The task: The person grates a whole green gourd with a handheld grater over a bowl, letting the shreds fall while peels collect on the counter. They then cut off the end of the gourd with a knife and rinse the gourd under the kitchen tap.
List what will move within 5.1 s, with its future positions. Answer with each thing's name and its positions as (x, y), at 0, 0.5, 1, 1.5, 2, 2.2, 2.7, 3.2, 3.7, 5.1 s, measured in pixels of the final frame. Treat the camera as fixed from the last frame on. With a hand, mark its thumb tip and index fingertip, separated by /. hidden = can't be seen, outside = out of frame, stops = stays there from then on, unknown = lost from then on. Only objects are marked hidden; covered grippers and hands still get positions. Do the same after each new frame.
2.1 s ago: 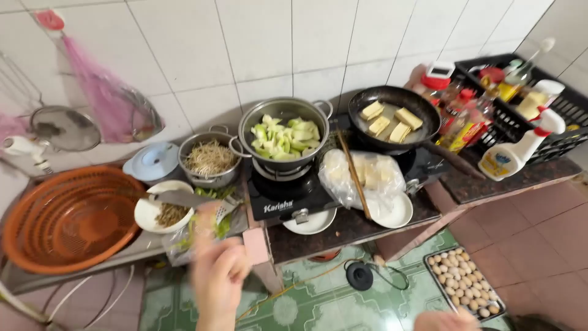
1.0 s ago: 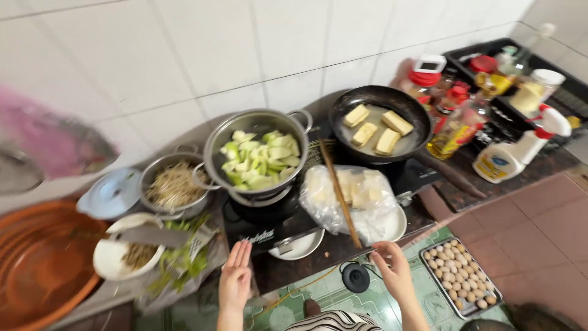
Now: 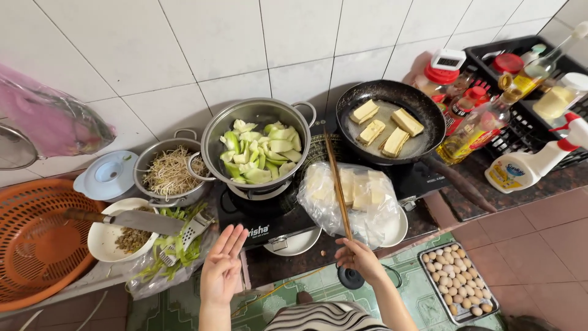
long wooden chopsticks: (337, 187) (337, 188) (339, 190) (342, 178) (293, 181) (267, 172) (252, 204) (179, 175) (217, 167) (231, 186)
left hand: (233, 260)/(232, 228) (232, 258)/(231, 227) (244, 250)/(245, 220) (263, 258)/(266, 228) (316, 226)/(316, 207) (281, 215)/(274, 203) (258, 192)/(258, 191) (193, 157)/(195, 160) (247, 159)/(242, 169) (240, 165)/(239, 176)
right hand: (347, 240)/(338, 242) (355, 232)/(341, 236) (358, 234)/(340, 238) (360, 255)/(353, 265) (312, 280)/(311, 284) (325, 269)/(315, 266) (384, 242)/(379, 231) (435, 231)/(433, 227) (430, 236)/(428, 233) (411, 234)/(410, 233)

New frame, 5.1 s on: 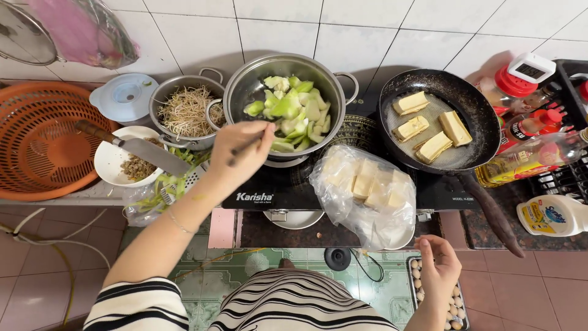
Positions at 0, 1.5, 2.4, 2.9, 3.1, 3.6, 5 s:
long wooden chopsticks: (253, 142) (258, 91) (233, 83) (226, 132) (246, 146) (207, 199) (253, 177)
left hand: (268, 121)/(264, 133) (275, 83)/(274, 90) (260, 86)/(257, 89) (250, 114)/(248, 122) (252, 131)/(251, 134) (223, 175)/(223, 168) (206, 217)/(204, 192)
right hand: (424, 241)/(423, 239) (415, 246)/(417, 243) (406, 247)/(408, 242) (395, 242)/(397, 236) (384, 239)/(386, 233) (362, 234)/(364, 228) (297, 219)/(287, 227)

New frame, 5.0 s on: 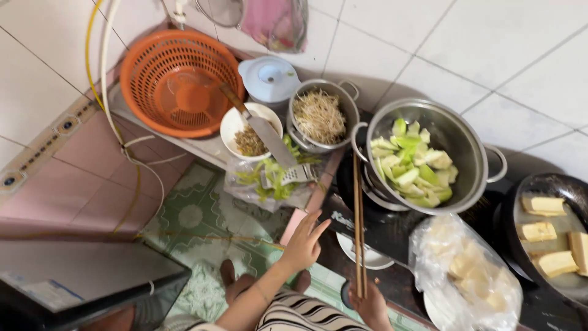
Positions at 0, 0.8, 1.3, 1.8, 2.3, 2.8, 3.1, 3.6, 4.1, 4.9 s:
long wooden chopsticks: (358, 221) (380, 235) stops
metal pot of bean sprouts: (322, 115) (322, 115) (322, 115) (322, 115) (359, 129) (351, 101) (330, 79) (247, 88) (248, 98) (342, 136)
dark green gourd: hidden hidden hidden hidden hidden hidden hidden (329, 133) (353, 123) (333, 275)
left hand: (315, 242)/(330, 222) (240, 192)/(245, 186) (226, 163)/(232, 160) (304, 128)/(308, 128) (332, 135)/(330, 140) (315, 105)/(315, 110) (279, 83)/(283, 92) (197, 90)/(204, 98) (197, 99)/(203, 106) (307, 136)/(310, 142)
right hand: (370, 277)/(355, 278) (270, 248)/(272, 246) (246, 222)/(252, 230) (305, 201)/(305, 202) (313, 227)/(312, 226) (333, 169)/(335, 165) (329, 152)/(335, 148) (320, 138)/(333, 144) (333, 130)/(352, 126) (307, 272)/(336, 274)

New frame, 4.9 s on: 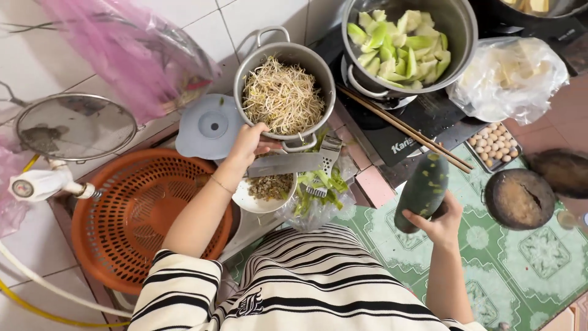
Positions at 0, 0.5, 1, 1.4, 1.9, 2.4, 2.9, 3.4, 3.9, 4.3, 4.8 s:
metal pot of bean sprouts: (285, 92) (290, 99) (289, 105) stops
kitchen knife with wooden handle: (271, 165) (271, 165) (258, 158) (249, 170) (190, 192) (89, 253) outside (28, 314) (157, 233) (234, 204) (302, 205)
dark green gourd: (423, 191) (401, 195) (367, 188) (362, 187) (336, 185) (286, 151) (252, 179) (307, 167) (325, 181) (336, 217) (366, 211)
left hand: (266, 128)/(272, 129) (275, 131)/(280, 132) (250, 172)/(251, 150) (238, 193)/(246, 167) (228, 228)/(229, 222) (178, 258)/(179, 253) (151, 254)/(138, 233) (212, 226)/(221, 209) (233, 215)/(247, 193) (252, 225)/(254, 212) (296, 232)/(294, 228)
right hand: (406, 212)/(421, 188) (396, 214)/(397, 188) (371, 203)/(364, 174) (364, 208)/(348, 176) (330, 187)/(329, 163) (309, 118)/(283, 129) (264, 145)/(241, 155) (299, 202)/(314, 154) (315, 197)/(318, 162) (320, 219)/(332, 183) (350, 209)/(367, 189)

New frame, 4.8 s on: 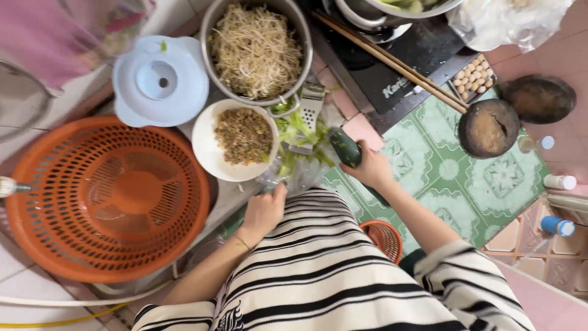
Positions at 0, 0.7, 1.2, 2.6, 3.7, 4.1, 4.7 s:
kitchen knife with wooden handle: (292, 170) (325, 141) (328, 139) (301, 124) (303, 122) (271, 215) (162, 187)
dark green gourd: (356, 163) (369, 134) (365, 130) (401, 155) (402, 154) (400, 151) (413, 146)
left hand: (285, 193)/(283, 189) (317, 174)/(312, 173) (319, 173)/(313, 167) (296, 159)/(293, 139) (294, 173)/(290, 151) (277, 227)/(265, 201) (183, 216)/(166, 206)
right hand: (340, 162)/(357, 139) (348, 141)/(363, 117) (349, 140)/(364, 116) (382, 157)/(390, 130) (382, 155)/(389, 131) (377, 149)/(385, 127) (390, 140)/(391, 115)

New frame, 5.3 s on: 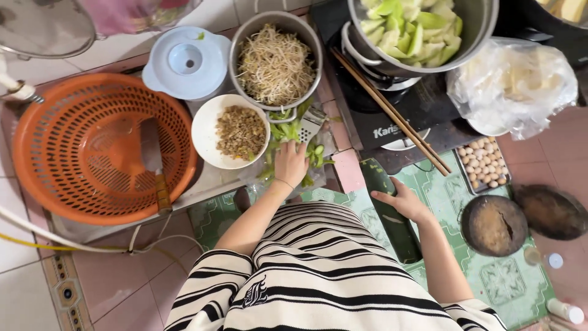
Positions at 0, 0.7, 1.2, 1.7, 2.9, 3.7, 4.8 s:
dark green gourd: (390, 210) (390, 206) (390, 205) (391, 201) (364, 159) (356, 170) (353, 173)
metal handheld grater-peeler: (305, 131) (308, 129) (311, 127) (315, 128) (315, 135) (335, 161) (298, 86)
left hand: (307, 159)/(304, 145) (301, 151)/(301, 142) (308, 147)/(306, 132) (312, 145)/(304, 112) (302, 116)/(306, 136) (369, 170)/(337, 169) (320, 87)/(294, 95)
right hand: (374, 195)/(384, 180) (374, 192)/(382, 178) (375, 190)/(388, 175) (378, 187)/(388, 172) (375, 137)/(347, 145) (345, 135)/(334, 143) (354, 168)/(343, 137)

